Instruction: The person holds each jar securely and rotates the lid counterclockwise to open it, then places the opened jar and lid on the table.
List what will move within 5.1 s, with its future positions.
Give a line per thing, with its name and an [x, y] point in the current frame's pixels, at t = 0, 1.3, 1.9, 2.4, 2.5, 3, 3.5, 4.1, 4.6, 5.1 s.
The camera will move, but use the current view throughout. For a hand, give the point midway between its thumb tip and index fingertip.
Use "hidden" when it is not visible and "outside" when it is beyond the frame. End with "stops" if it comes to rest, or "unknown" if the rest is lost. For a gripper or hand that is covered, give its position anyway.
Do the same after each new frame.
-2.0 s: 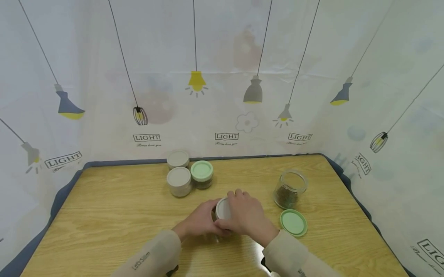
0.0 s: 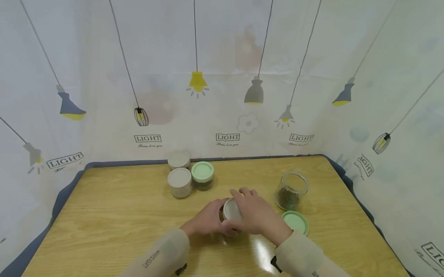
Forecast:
right hand: [227, 204] [225, 214] [227, 205] [227, 208] [229, 208] [227, 213] [228, 202] [228, 210] [224, 206] [228, 201]

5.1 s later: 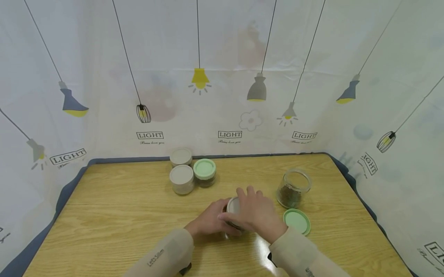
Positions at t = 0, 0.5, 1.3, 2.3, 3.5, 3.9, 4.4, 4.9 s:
small clear jar of dark contents: [228, 220] [228, 220] [229, 221] [229, 221] [232, 217] [238, 212] [243, 202] [252, 196]
light grey screw lid: [237, 209] [236, 208] [236, 213] [236, 213] [243, 209] [255, 214] [267, 218] [275, 225]
left hand: [242, 213] [243, 213] [241, 212] [240, 213] [244, 211] [245, 207] [246, 197] [255, 193]
right hand: [230, 199] [231, 203] [229, 212] [231, 212] [238, 207] [250, 209] [262, 217] [269, 224]

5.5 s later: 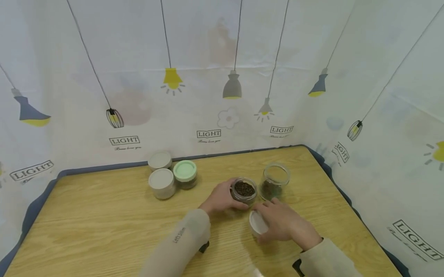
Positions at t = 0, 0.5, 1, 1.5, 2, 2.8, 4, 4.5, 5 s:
light grey screw lid: [259, 222] [261, 221] [259, 224] [254, 224] [254, 222] [254, 221] [253, 222] [247, 220] [247, 220]
left hand: [245, 189] [247, 190] [247, 189] [245, 187] [244, 187] [246, 188] [236, 191] [216, 203] [190, 211]
right hand: [253, 221] [256, 217] [254, 218] [251, 219] [252, 219] [251, 220] [253, 216] [234, 213] [217, 215]

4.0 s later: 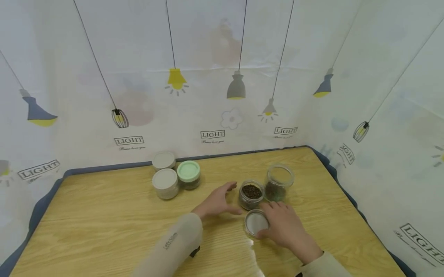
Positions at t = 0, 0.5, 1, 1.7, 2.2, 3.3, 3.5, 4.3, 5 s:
small clear jar of pale contents: [167, 192] [167, 192] [167, 192] [167, 192] [166, 192] [164, 194] [163, 196] [170, 209] [190, 219]
light grey screw lid: [164, 179] [164, 179] [164, 179] [164, 179] [165, 179] [161, 181] [160, 184] [168, 196] [189, 205]
left hand: [239, 192] [220, 204] [193, 212] [160, 197] [168, 186] [168, 185] [166, 187] [173, 199] [193, 207]
right hand: [256, 217] [238, 214] [221, 215] [212, 218] [210, 219] [210, 220] [209, 220] [207, 221] [206, 209]

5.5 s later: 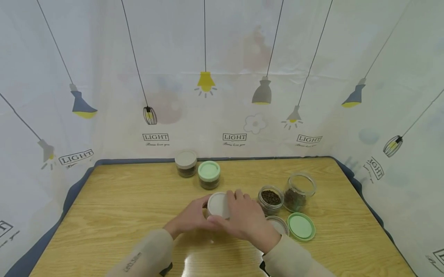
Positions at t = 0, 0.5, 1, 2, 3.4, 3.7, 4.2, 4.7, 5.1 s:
light grey screw lid: [220, 205] [224, 205] [225, 208] [225, 212] [225, 216] [226, 211] [228, 212] [226, 215] [226, 215]
left hand: [223, 207] [227, 208] [229, 211] stops
right hand: [221, 202] [221, 202] [221, 204] [221, 210] [219, 214] [222, 201] [221, 205] [219, 214] [217, 210]

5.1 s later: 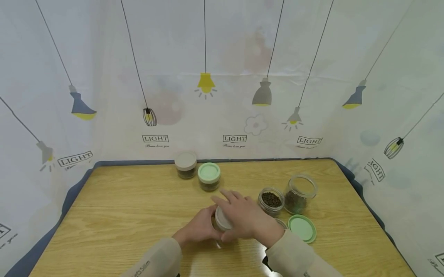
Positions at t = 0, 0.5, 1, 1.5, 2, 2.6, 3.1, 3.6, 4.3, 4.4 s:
right hand: [217, 213] [221, 204] [223, 211] [216, 213] [221, 208] [221, 215] [217, 200] [220, 207] [219, 216] [220, 217]

